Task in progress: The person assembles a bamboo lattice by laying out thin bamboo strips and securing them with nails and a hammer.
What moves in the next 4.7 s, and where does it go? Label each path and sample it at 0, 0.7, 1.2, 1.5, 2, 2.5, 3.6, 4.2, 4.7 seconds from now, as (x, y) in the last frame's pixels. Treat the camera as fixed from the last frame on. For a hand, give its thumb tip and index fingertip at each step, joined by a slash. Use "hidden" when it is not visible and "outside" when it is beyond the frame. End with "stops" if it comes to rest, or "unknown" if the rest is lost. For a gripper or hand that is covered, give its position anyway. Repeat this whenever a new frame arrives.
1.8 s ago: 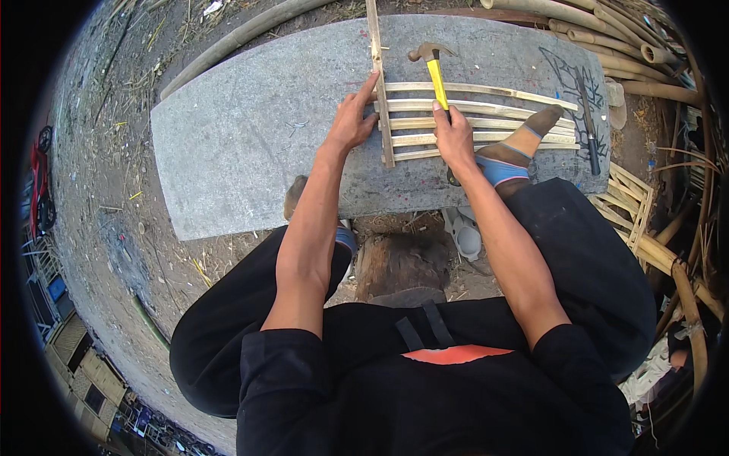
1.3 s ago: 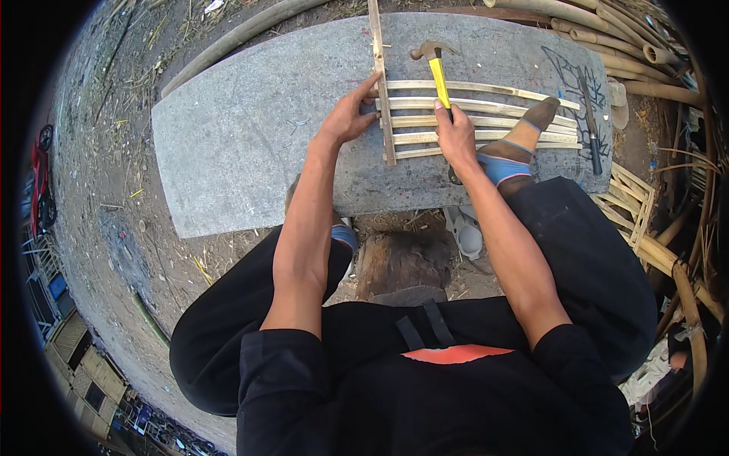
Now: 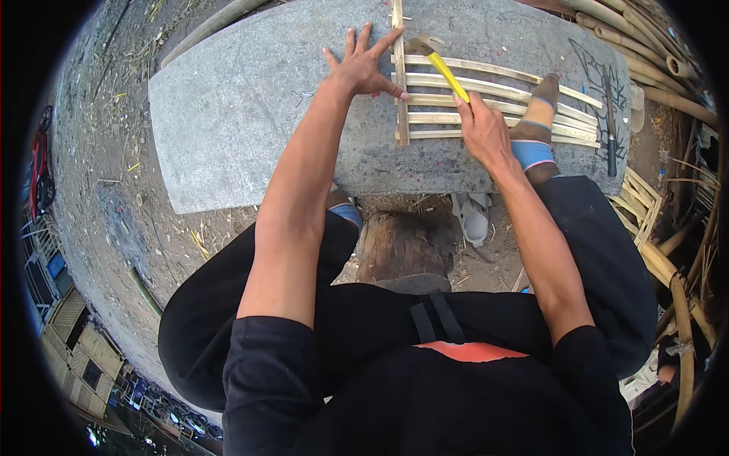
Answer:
yellow-handled claw hammer: (449, 78) (437, 75) (442, 80) (441, 82) (452, 75) (454, 74) (460, 72) (472, 65) (462, 71)
bamboo lattice of slats nailed to a crossbar: (453, 101) (452, 101) (450, 102) (451, 100) (452, 98) (452, 99) (455, 99) (454, 79) (452, 86)
left hand: (402, 103)/(400, 33) (409, 100)/(385, 59) (412, 96)/(391, 69) (413, 95)/(392, 68) (414, 95)/(394, 69) (413, 94)/(393, 67) (415, 88)/(393, 71) (410, 53)/(390, 38) (406, 59)/(381, 45)
right hand: (455, 98)/(466, 104) (443, 96)/(455, 103) (448, 101)/(458, 110) (449, 103)/(460, 110) (456, 95)/(466, 102) (455, 96)/(464, 103) (464, 94)/(469, 107) (472, 87)/(473, 104) (465, 94)/(467, 108)

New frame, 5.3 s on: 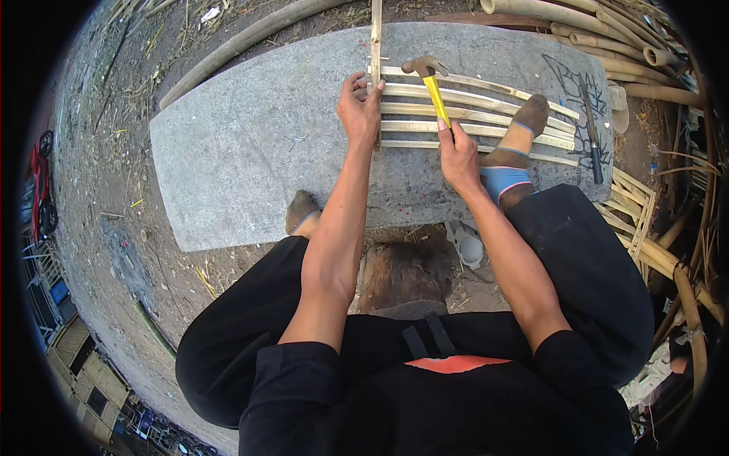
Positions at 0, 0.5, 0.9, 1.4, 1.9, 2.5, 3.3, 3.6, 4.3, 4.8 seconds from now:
yellow-handled claw hammer: (439, 103) (439, 103) (439, 104) (436, 104) (435, 103) (425, 102) (420, 105) (422, 110) (419, 107) (427, 99)
bamboo lattice of slats nailed to a crossbar: (429, 111) (429, 110) (431, 118) stops
left hand: (385, 85)/(362, 75) (390, 89)/(351, 60) (394, 94)/(349, 69) (391, 88)/(352, 75) (393, 89)/(359, 78) (360, 84)/(364, 58) (392, 54)/(367, 17) (386, 55)/(362, 21) unknown
right hand: (440, 124)/(444, 140) (440, 123)/(443, 140) (440, 124)/(444, 142) (437, 125)/(441, 142) (435, 123)/(439, 141) (430, 123)/(437, 138) (426, 126)/(437, 135) (430, 128)/(442, 135) (426, 127)/(438, 136) (430, 122)/(442, 131)

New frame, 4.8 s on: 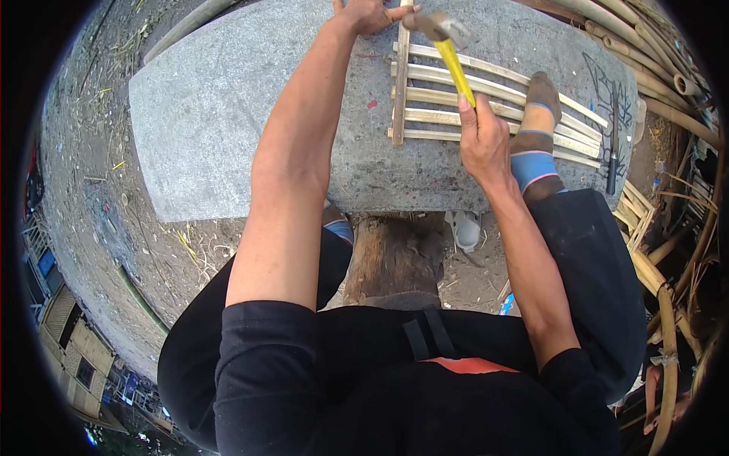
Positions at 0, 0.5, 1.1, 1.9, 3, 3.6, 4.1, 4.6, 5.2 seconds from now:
yellow-handled claw hammer: (458, 74) (465, 82) (463, 75) (462, 77) (538, 39) hidden hidden (706, 210) (547, 95)
bamboo lattice of slats nailed to a crossbar: (450, 98) (449, 98) (449, 95) (449, 96) (471, 81) (667, 150) hidden (563, 120) (397, 64)
left hand: (404, 18)/outside (408, 13)/outside (408, 13)/outside (408, 13)/outside (425, 45)/(401, 25) (588, 75)/outside (511, 171)/(611, 27) (397, 180)/(419, 80) (328, 144)/(344, 95)
right hand: (459, 102)/(469, 113) (464, 106)/(468, 115) (464, 100)/(473, 112) (463, 103)/(468, 112) (501, 59)/(506, 80) unknown

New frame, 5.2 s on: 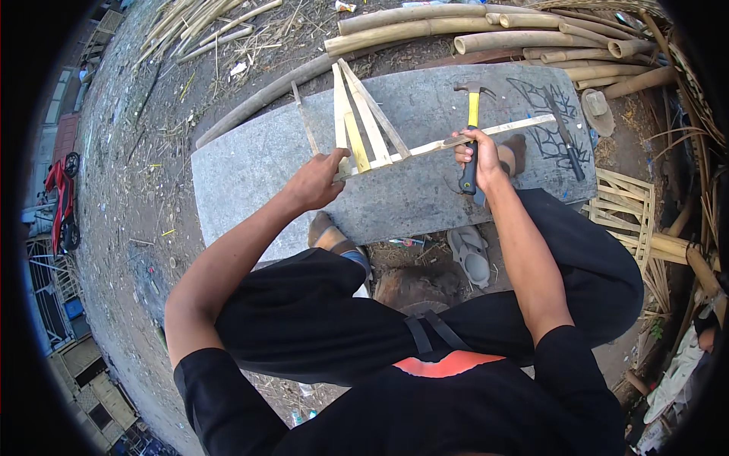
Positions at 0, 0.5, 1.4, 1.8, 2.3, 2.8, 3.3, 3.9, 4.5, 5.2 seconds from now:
yellow-handled claw hammer: (473, 120) (460, 172) (427, 206) (443, 202) (437, 137) (418, 163) (418, 168) (433, 157) (425, 169) (433, 186)
bamboo lattice of slats nailed to a crossbar: (370, 131) (362, 134) (361, 136) (361, 139) (359, 142) stops
left hand: (339, 182)/(344, 153) (335, 173)/(338, 147) (330, 172)/(341, 149) (328, 174)/(339, 150) (326, 176)/(313, 141) (332, 160)/(327, 164) (332, 143)/(322, 159) (326, 138)/(318, 153) (342, 151)/(325, 162) (341, 146)/(323, 158)
right hand: (465, 130)/(464, 131) (454, 181)/(458, 194) (432, 217)/(439, 224) (456, 214)/(464, 207) (446, 158)/(452, 156) (432, 177)/(441, 172) (430, 181)/(439, 178) (434, 178)/(441, 175) (434, 185)/(441, 181) (440, 197)/(449, 193)

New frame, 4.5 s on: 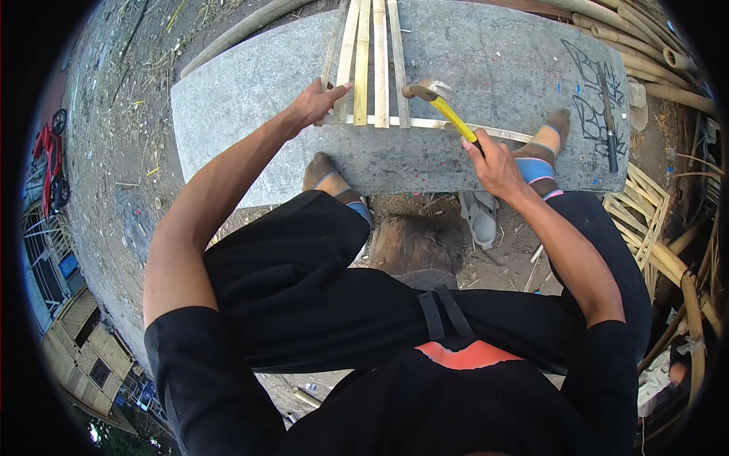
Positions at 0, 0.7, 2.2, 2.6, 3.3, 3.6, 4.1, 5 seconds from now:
yellow-handled claw hammer: (454, 120) (461, 142) (456, 49) (448, 45) (442, 65) (440, 69) (435, 66) (467, 31)
bamboo lattice of slats nailed to a crossbar: (374, 82) (374, 79) (369, 51) (367, 47) (369, 53) stops
thin bamboo strip: hidden hidden hidden (386, 30) (385, 32) (384, 36) (394, 36) outside
left hand: (351, 83)/(327, 94) (350, 76)/(324, 88) (332, 55)/(319, 64) (330, 50)/(318, 55) (348, 55)/(329, 62) (350, 58)/(333, 70) (340, 54)/(341, 71) (335, 56)/(340, 72)
right hand: (464, 141)/(472, 137) (469, 157)/(478, 153) (454, 83)/(464, 76) (454, 70)/(462, 64) (463, 86)/(467, 81) (465, 86)/(467, 79) (455, 88)/(462, 82) (450, 46)/(466, 61)

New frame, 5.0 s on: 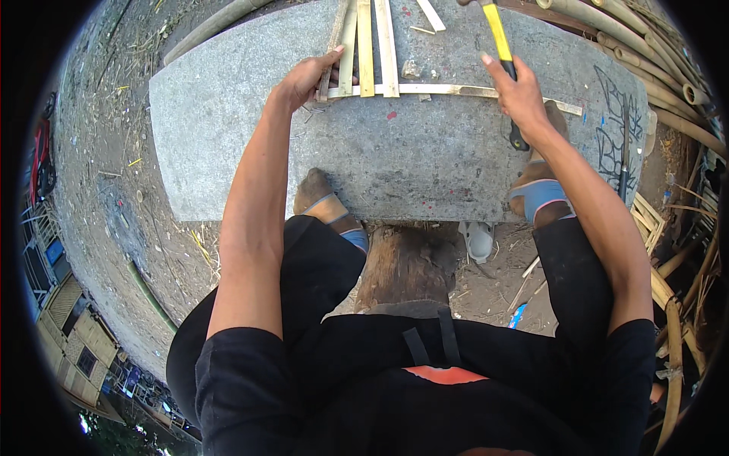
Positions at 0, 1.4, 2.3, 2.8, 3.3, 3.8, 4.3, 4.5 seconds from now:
yellow-handled claw hammer: (502, 46) (487, 50) (495, 57) stops
bamboo lattice of slats nailed to a crossbar: (376, 57) (351, 55) (350, 54) (348, 55) (346, 64) (344, 66) (341, 57) (342, 60)
left hand: (338, 54)/(341, 72) (327, 73)/(319, 90) (299, 64)/(301, 78) (289, 59)/(296, 77) (299, 67)/(300, 87) (195, 40)/(192, 31) (254, 227)/(249, 210) (287, 252)/(283, 236)
right hand: (480, 60)/(492, 77) (513, 78)/(513, 60) (428, 100)/(435, 94) (427, 103)/(434, 93) (424, 112)/(429, 105) (421, 120)/(429, 114) (465, 117)/(462, 98) (501, 90)/(495, 69)

